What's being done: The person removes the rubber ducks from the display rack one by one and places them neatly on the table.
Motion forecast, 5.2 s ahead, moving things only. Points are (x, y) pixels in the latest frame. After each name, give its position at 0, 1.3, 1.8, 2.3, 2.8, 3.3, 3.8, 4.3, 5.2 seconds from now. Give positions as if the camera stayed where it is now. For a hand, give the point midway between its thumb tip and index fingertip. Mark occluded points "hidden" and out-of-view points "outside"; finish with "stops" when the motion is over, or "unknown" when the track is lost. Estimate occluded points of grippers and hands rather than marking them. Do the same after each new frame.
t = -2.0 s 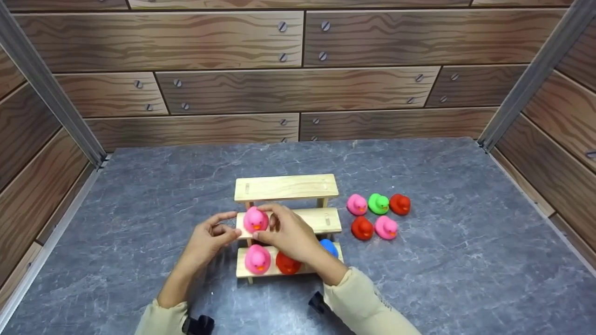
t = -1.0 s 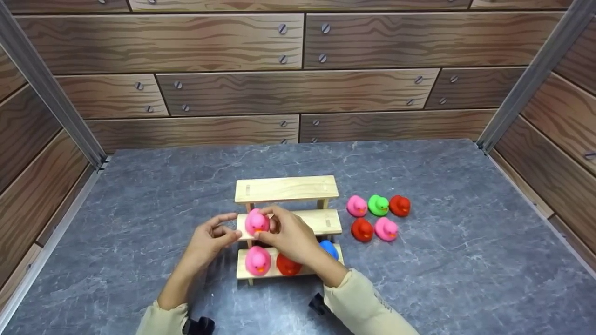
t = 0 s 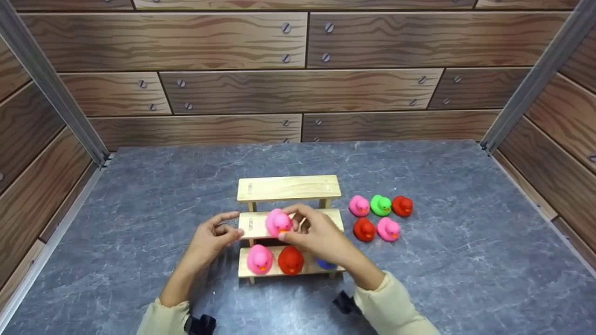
pink rubber duck: (278, 222) (344, 213) (355, 212) (376, 210) (393, 211) (402, 213) (411, 216) (416, 223) (415, 228)
right hand: (289, 229) (352, 218) (364, 218) (385, 216) (401, 218) (410, 219) (421, 221) (425, 226) (425, 232)

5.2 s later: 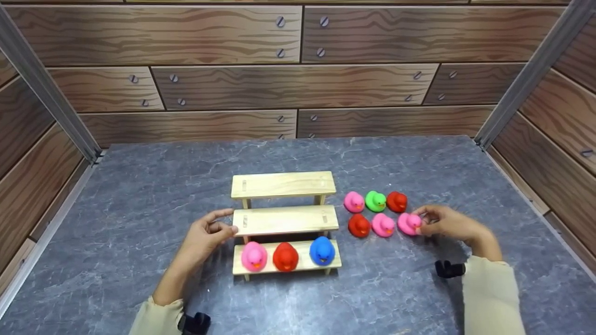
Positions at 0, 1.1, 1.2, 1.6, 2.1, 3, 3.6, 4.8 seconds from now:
right hand: (420, 227) (421, 227) (421, 226) (421, 221) (409, 218) (382, 219) (364, 227) (345, 243)

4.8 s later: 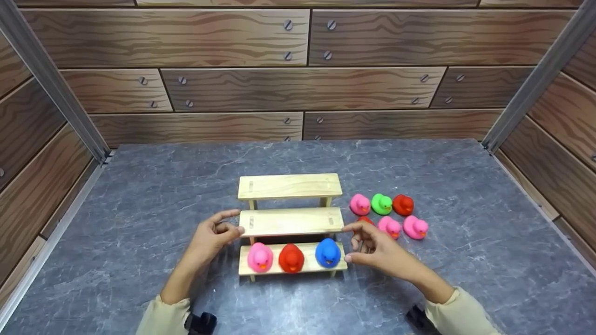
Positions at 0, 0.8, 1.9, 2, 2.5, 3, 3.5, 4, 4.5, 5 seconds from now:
blue rubber duck: (328, 253) (328, 253) (328, 253) (328, 253) (330, 250) (339, 248) (350, 245) (360, 243) (370, 245) (371, 251)
right hand: (351, 246) (340, 254) (335, 258) (335, 258) (338, 256) (347, 253) (358, 251) (369, 250) (379, 251) (379, 257)

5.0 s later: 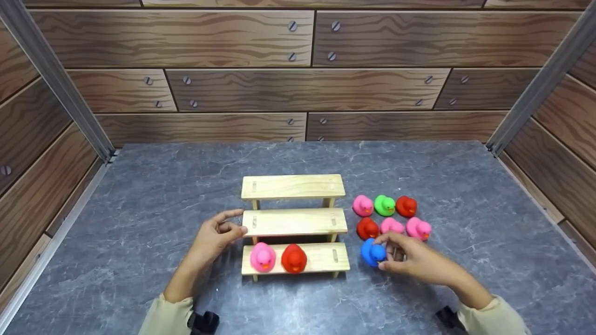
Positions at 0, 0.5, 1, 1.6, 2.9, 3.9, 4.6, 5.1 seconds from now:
right hand: (382, 258) (384, 262) (384, 262) (384, 261) (366, 252) (332, 254) (310, 261) (305, 262)

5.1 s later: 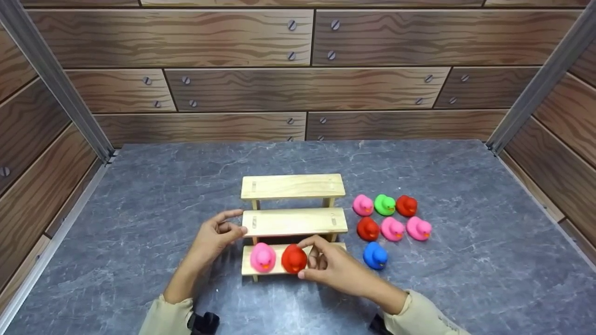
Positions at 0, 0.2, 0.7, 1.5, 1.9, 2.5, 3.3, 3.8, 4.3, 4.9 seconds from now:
red rubber duck: (294, 259) (295, 259) (294, 258) (298, 258) (308, 254) (329, 248) (355, 246) (368, 247) (384, 246) (398, 243)
right hand: (305, 262) (304, 264) (303, 265) (307, 266) (318, 260) (339, 255) (365, 253) (379, 253) (396, 250) (408, 249)

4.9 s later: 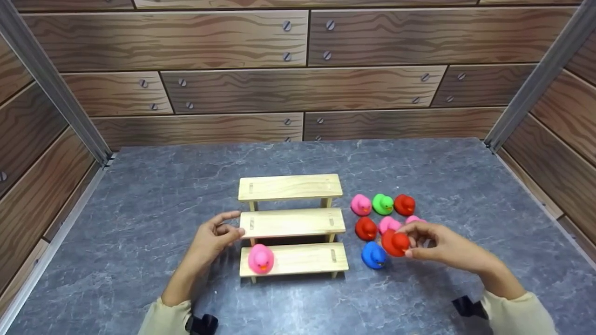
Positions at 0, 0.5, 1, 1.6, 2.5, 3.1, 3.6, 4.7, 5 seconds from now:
red rubber duck: (396, 243) (402, 245) (403, 248) (402, 252) (400, 255) (400, 255) (393, 252) stops
right hand: (406, 248) (413, 250) (414, 253) (413, 256) (412, 260) (412, 260) (412, 248) (378, 243) (368, 245)

